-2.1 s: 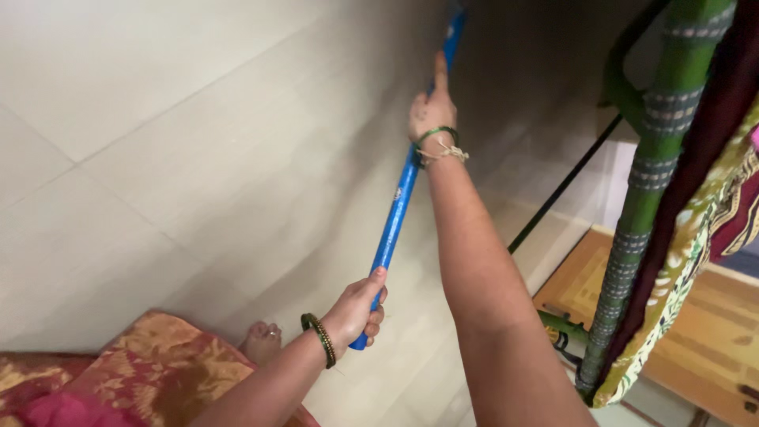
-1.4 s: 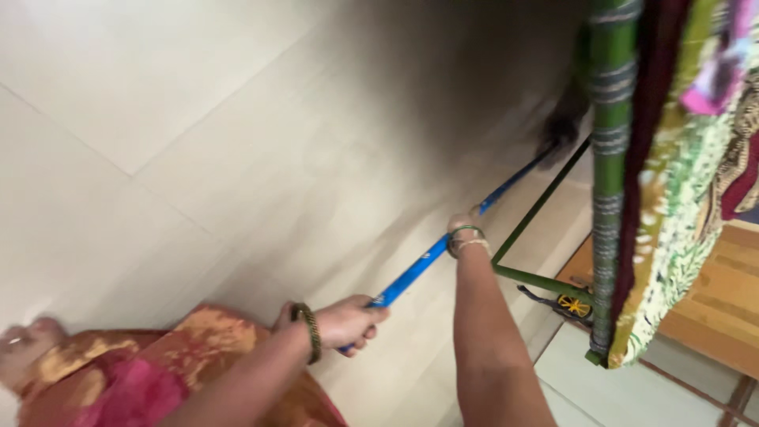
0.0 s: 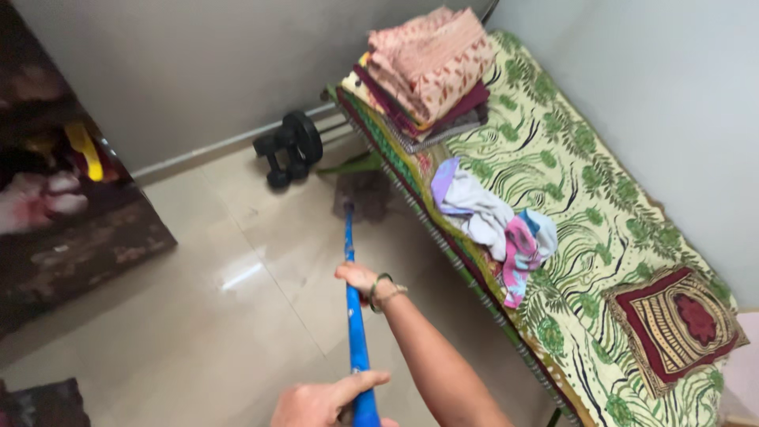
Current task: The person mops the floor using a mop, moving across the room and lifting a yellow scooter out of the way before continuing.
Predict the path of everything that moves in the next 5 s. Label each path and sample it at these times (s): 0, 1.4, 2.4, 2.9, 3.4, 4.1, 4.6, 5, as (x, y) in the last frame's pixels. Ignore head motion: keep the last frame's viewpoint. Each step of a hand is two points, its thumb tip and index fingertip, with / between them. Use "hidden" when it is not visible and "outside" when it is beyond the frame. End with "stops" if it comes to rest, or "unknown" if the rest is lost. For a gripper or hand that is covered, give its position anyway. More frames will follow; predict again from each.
blue-handled string mop: (352, 285) (338, 241) (460, 401) (443, 348) (381, 305) (427, 368) outside (432, 392)
left hand: (360, 413)/(374, 374) (264, 266)/(263, 267) (442, 397)/(445, 394) (453, 398)/(452, 385) outside/(447, 403) (471, 395)/(443, 396) outside (443, 404)/(431, 407)
right hand: (336, 274)/(338, 277) (328, 250)/(330, 243) (446, 410)/(449, 405) (414, 348)/(414, 343) (349, 297)/(351, 296) (383, 352)/(383, 344) (454, 419)/(460, 411) (414, 386)/(415, 380)

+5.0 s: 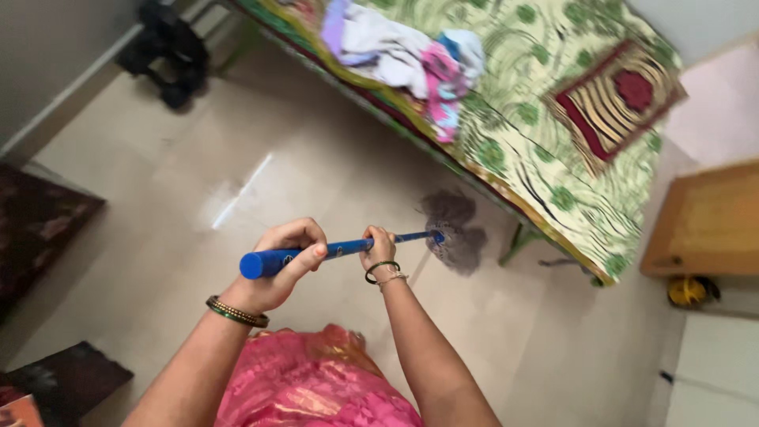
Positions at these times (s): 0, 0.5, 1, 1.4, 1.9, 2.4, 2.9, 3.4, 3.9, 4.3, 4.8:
blue-handled string mop: (362, 246) (197, 205) (10, 230) outside outside outside outside outside outside outside outside
left hand: (325, 250)/(320, 256) (117, 295)/(99, 287) outside outside outside unknown
right hand: (367, 247)/(366, 242) (235, 202)/(231, 200) (91, 217)/(87, 218) (33, 226)/(42, 229) (28, 216)/(16, 211) outside outside outside (17, 380)/(20, 371) outside outside

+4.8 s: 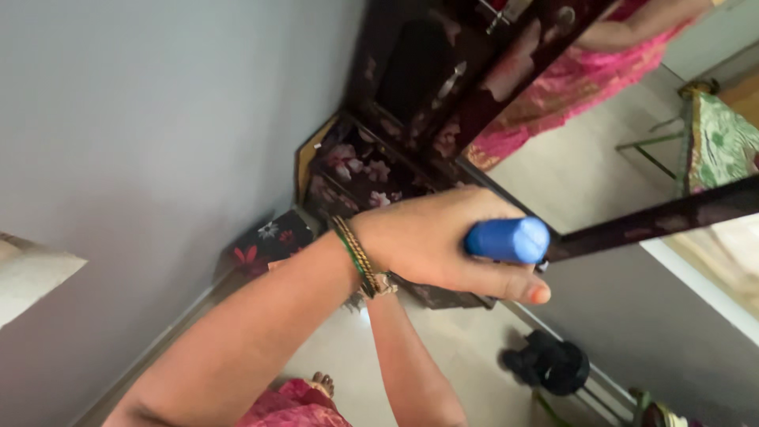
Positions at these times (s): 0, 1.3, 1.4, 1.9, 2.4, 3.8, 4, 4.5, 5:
blue-handled string mop: (477, 241) (371, 269) (366, 277) (292, 319) (292, 321) (350, 365) outside outside (165, 386)
small dark floral stool: (273, 247) (273, 247) (273, 247) (273, 247) (282, 280) (371, 283) stops
left hand: (535, 303)/(488, 279) (359, 166)/(359, 179) (346, 181)/(347, 189) (271, 265)/(302, 271) (287, 283)/(300, 282) (328, 341)/(336, 349) outside outside outside
right hand: (337, 231)/(338, 226) (366, 293)/(368, 290) (358, 306)/(362, 301) (341, 316)/(344, 325) (344, 302)/(340, 307) (354, 374)/(360, 373) (306, 421)/(312, 413) outside (210, 318)/(215, 316)

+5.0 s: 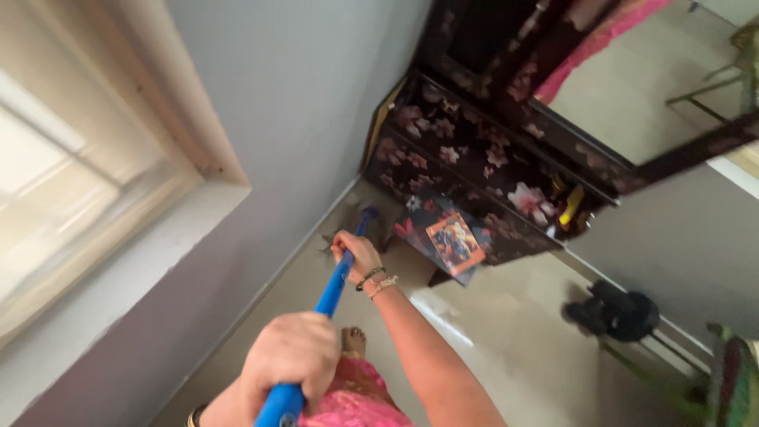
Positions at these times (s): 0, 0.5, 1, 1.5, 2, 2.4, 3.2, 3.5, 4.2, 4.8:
blue-handled string mop: (340, 273) (372, 203) (347, 165) (347, 175) (297, 277) outside outside outside (349, 358) outside
left hand: (324, 411)/(299, 403) (414, 214)/(394, 217) (441, 101)/(426, 118) (332, 88)/(327, 106) (323, 358)/(300, 337) outside outside outside outside outside
right hand: (334, 250)/(338, 248) (354, 198)/(352, 208) (327, 197)/(326, 198) (348, 206)/(349, 195) (293, 281)/(299, 274) outside outside (334, 410)/(327, 396) (349, 308)/(355, 310) outside/(285, 425)

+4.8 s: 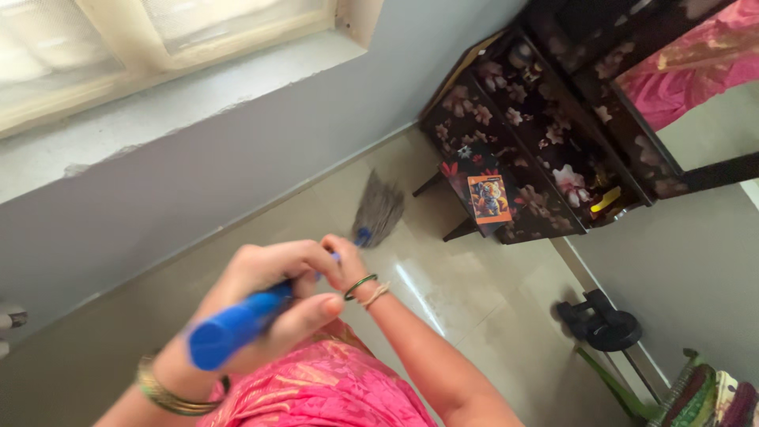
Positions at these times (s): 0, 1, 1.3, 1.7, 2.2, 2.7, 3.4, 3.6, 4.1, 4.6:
blue-handled string mop: (332, 259) (449, 286) (434, 288) (354, 345) outside outside outside outside outside outside
left hand: (337, 306)/(332, 293) (457, 359)/(455, 356) (437, 353)/(438, 350) outside outside outside outside outside outside outside
right hand: (316, 264)/(321, 253) (431, 267)/(432, 261) (422, 272)/(421, 268) (341, 306)/(341, 301) (219, 383)/(215, 371) outside (323, 367)/(316, 357) (333, 392)/(330, 381) outside outside

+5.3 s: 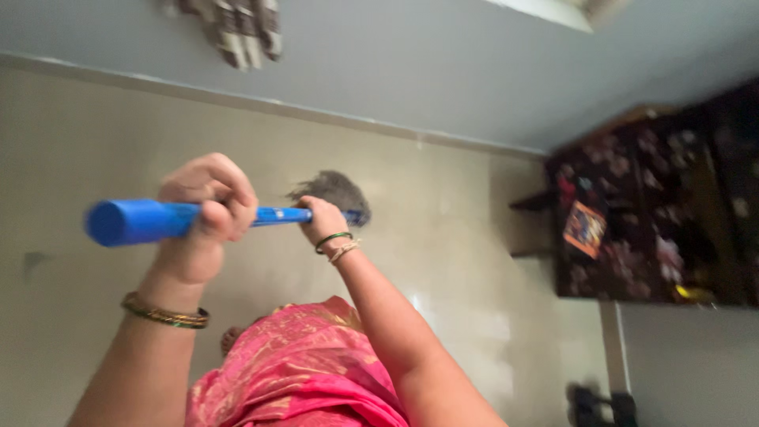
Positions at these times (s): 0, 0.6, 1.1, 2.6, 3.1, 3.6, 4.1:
blue-handled string mop: (296, 216) (422, 287) (239, 276) (437, 313) (360, 337) outside (279, 329)
left hand: (211, 219)/(243, 201) (415, 333)/(413, 330) (174, 380)/(167, 370) (431, 352)/(433, 351) (341, 414)/(345, 411) outside outside/(245, 412)
right hand: (301, 214)/(300, 210) (422, 276)/(422, 267) (264, 256)/(259, 249) (430, 301)/(433, 294) (354, 310)/(359, 302) (135, 368)/(136, 348) (289, 292)/(294, 284)

